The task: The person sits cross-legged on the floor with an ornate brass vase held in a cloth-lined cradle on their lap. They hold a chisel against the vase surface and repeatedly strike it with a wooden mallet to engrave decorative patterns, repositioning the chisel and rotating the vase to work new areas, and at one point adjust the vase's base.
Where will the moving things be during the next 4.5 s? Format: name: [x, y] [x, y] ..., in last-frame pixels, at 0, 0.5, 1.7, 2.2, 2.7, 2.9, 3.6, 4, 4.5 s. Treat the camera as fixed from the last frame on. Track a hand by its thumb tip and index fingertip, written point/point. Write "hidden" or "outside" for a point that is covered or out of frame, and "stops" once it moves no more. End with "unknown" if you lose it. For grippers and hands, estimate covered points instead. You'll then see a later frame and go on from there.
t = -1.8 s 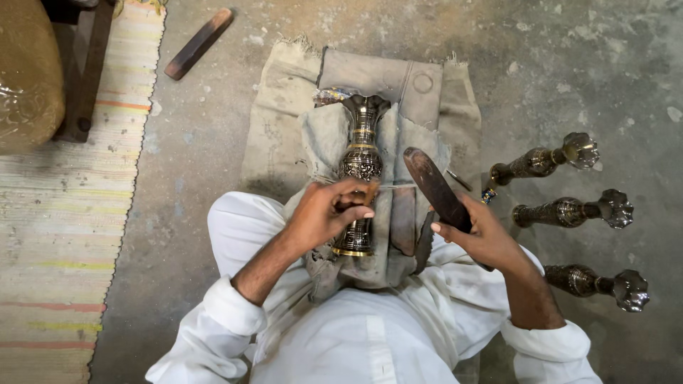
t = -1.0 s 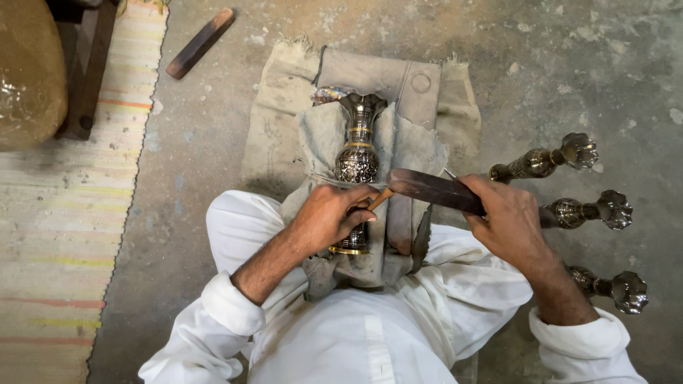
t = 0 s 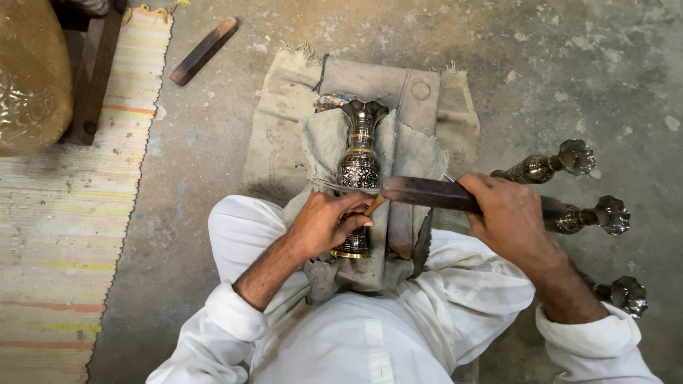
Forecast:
long dark wooden mallet stick: [475, 198] [452, 205] [494, 210] [519, 231] [461, 274] [459, 276] [477, 254] [462, 240] [464, 234]
small brown-handled chisel: [371, 208] [344, 223] [390, 233] [409, 248] [377, 256] [387, 262] [367, 258] [359, 250] [350, 245]
left hand: [369, 221]/[371, 200] [344, 236]/[345, 212] [389, 247]/[389, 228] [409, 258]/[407, 240] [379, 273]/[378, 247] [387, 275]/[390, 246] [367, 271]/[364, 247] [358, 264]/[355, 240] [351, 258]/[349, 234]
right hand: [467, 205]/[465, 184] [450, 214]/[444, 193] [486, 218]/[478, 197] [511, 238]/[497, 219] [446, 290]/[456, 268] [446, 290]/[457, 267] [470, 263]/[467, 242] [456, 249]/[464, 230] [458, 244]/[455, 226]

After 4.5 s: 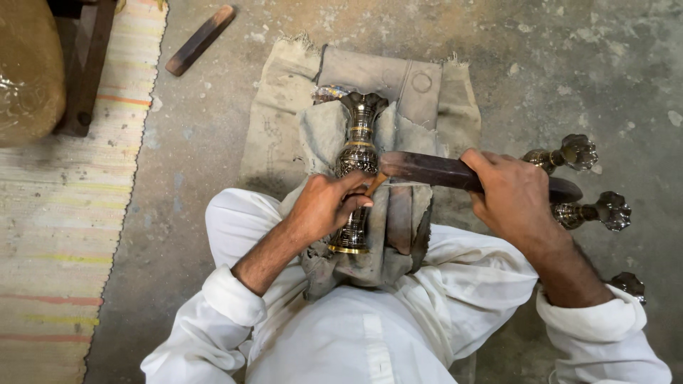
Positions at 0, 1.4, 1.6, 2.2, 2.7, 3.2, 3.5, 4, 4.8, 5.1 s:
long dark wooden mallet stick: [478, 177] [513, 187] [518, 190] [500, 209] [510, 198] [509, 200] [502, 194] [504, 185] [488, 194] [483, 201]
small brown-handled chisel: [370, 189] [401, 207] [405, 208] [418, 222] [412, 219] [404, 218] [403, 217] [397, 210] stops
left hand: [371, 200]/[370, 178] [398, 218]/[400, 196] [401, 217]/[405, 195] [418, 232]/[420, 212] [408, 229]/[412, 207] [401, 228]/[405, 206] [398, 226]/[405, 205] [392, 222]/[401, 200] [403, 222]/[400, 202] [395, 221]/[394, 202]
right hand: [472, 188]/[471, 168] [499, 194]/[499, 180] [501, 195]/[503, 179] [489, 217]/[496, 206] [506, 208]/[504, 192] [498, 204]/[500, 188] [497, 201]/[501, 188] [498, 197]/[507, 179] [484, 199]/[494, 190] [481, 206]/[485, 192]

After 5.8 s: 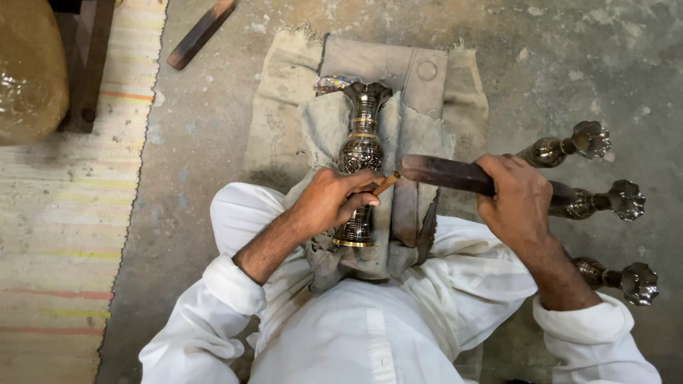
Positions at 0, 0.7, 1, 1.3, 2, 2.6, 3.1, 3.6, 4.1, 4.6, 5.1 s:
long dark wooden mallet stick: [486, 181] [376, 240] [366, 230] [365, 231] [411, 210] [421, 162] [416, 176] [420, 150] [416, 145] [405, 146] [404, 181]
small brown-handled chisel: [380, 188] [310, 169] [304, 178] [299, 176] [338, 194] [328, 188] [320, 189] [315, 189] [312, 188] [310, 189] [297, 177]
ornate engraved brass vase: [361, 161] [361, 161] [346, 155] [336, 154] [310, 144] stops
left hand: [378, 201]/[381, 178] [319, 182]/[313, 164] [311, 192]/[307, 176] [307, 192]/[304, 175] [338, 214]/[340, 190] [327, 211]/[330, 188] [317, 211]/[322, 187] [311, 210]/[320, 183] [307, 210]/[317, 186] [306, 210]/[315, 186] [300, 195]/[302, 173]
right hand: [483, 185]/[483, 170] [364, 255]/[381, 232] [361, 243]/[370, 228] [352, 242]/[367, 231] [402, 227]/[395, 207] [411, 187]/[416, 162] [411, 189]/[416, 166] [404, 174]/[411, 150] [404, 174]/[412, 153] [401, 169]/[397, 150] [390, 204]/[392, 184]

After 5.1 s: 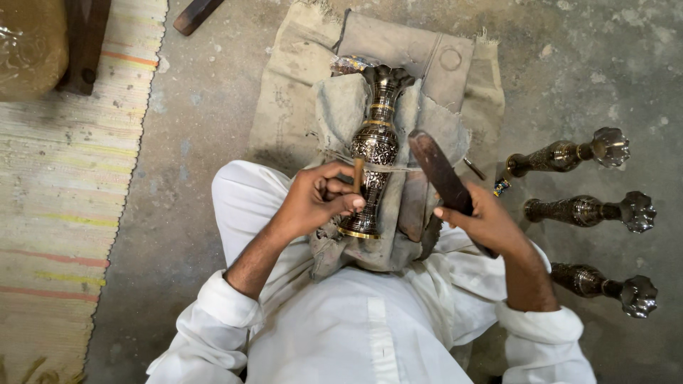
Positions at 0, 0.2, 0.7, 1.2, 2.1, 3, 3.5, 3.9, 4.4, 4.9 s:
long dark wooden mallet stick: [452, 192] [449, 207] [450, 258] [447, 259] [475, 224] [483, 167] [472, 170] [467, 154] [464, 156] [472, 173]
small brown-handled chisel: [357, 182] [379, 189] [450, 335] [456, 356] [379, 196] [364, 195] [357, 193] [351, 191] [346, 191] [341, 186]
left hand: [359, 199]/[361, 178] [380, 208]/[382, 183] [429, 341]/[440, 325] [413, 323]/[426, 301] [375, 216]/[379, 188] [360, 213]/[365, 184] [353, 211]/[358, 184] [349, 210]/[354, 181] [344, 208]/[348, 178] [345, 204]/[350, 178]
right hand: [438, 213]/[439, 193] [432, 222]/[433, 212] [431, 231]/[429, 227] [433, 233]/[432, 226] [460, 236]/[455, 217] [461, 190]/[472, 165] [457, 182]/[470, 160] [455, 184]/[463, 161] [460, 171]/[461, 151] [470, 184]/[455, 163]

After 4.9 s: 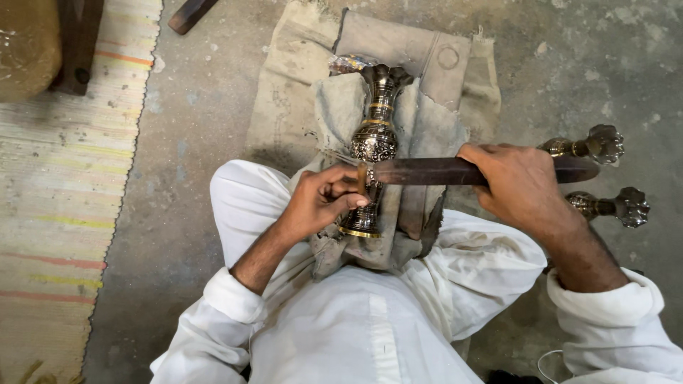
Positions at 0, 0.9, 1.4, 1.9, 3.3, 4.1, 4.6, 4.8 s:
long dark wooden mallet stick: [483, 171] [477, 156] [479, 170] [481, 169] [493, 165] [482, 185] [479, 186] [465, 192]
small brown-handled chisel: [362, 185] [382, 190] [383, 190] [385, 189] [403, 190] [399, 190] [374, 166] [371, 165]
left hand: [366, 201]/[370, 176] [380, 208]/[382, 183] [381, 205]/[385, 181] [382, 204]/[387, 181] [400, 207]/[403, 184] [395, 205]/[400, 183] [379, 184]/[378, 163] [375, 180]/[374, 156]
right hand: [482, 181]/[467, 162] [472, 174]/[479, 155] [469, 175]/[472, 155] [481, 180]/[472, 159] [475, 189]/[487, 174] [485, 196]/[482, 175] [469, 201]/[479, 185] [453, 210]/[466, 200]

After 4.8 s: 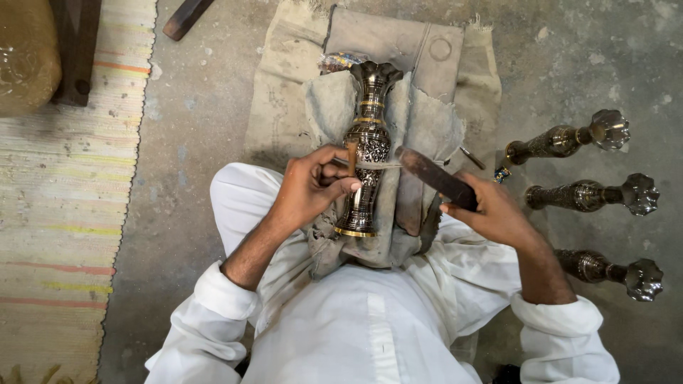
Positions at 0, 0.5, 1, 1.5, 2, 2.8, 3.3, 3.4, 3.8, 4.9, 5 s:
long dark wooden mallet stick: [455, 190] [467, 185] [501, 156] [499, 161] [494, 158] [489, 153] [491, 158] [493, 170] [491, 168] [480, 151] [476, 138]
small brown-handled chisel: [352, 166] [389, 171] [390, 170] [383, 168] [371, 171] [356, 172] [381, 181] [380, 183] [374, 183] [358, 181] [360, 179]
left hand: [356, 182]/[355, 157] [390, 185]/[390, 159] [388, 185]/[388, 162] [380, 186]/[381, 161] [371, 184]/[370, 157] [361, 183]/[363, 155] [378, 197]/[381, 173] [378, 197]/[381, 173] [374, 196]/[374, 171] [354, 194]/[356, 171] [351, 191]/[357, 168]
right hand: [442, 209]/[457, 197] [454, 197]/[467, 183] [495, 171]/[503, 157] [492, 168]/[499, 152] [486, 172]/[492, 148] [480, 166]/[480, 145] [477, 177]/[485, 157] [486, 179]/[487, 161] [485, 173]/[489, 156] [474, 163]/[465, 139] [467, 160]/[466, 136]

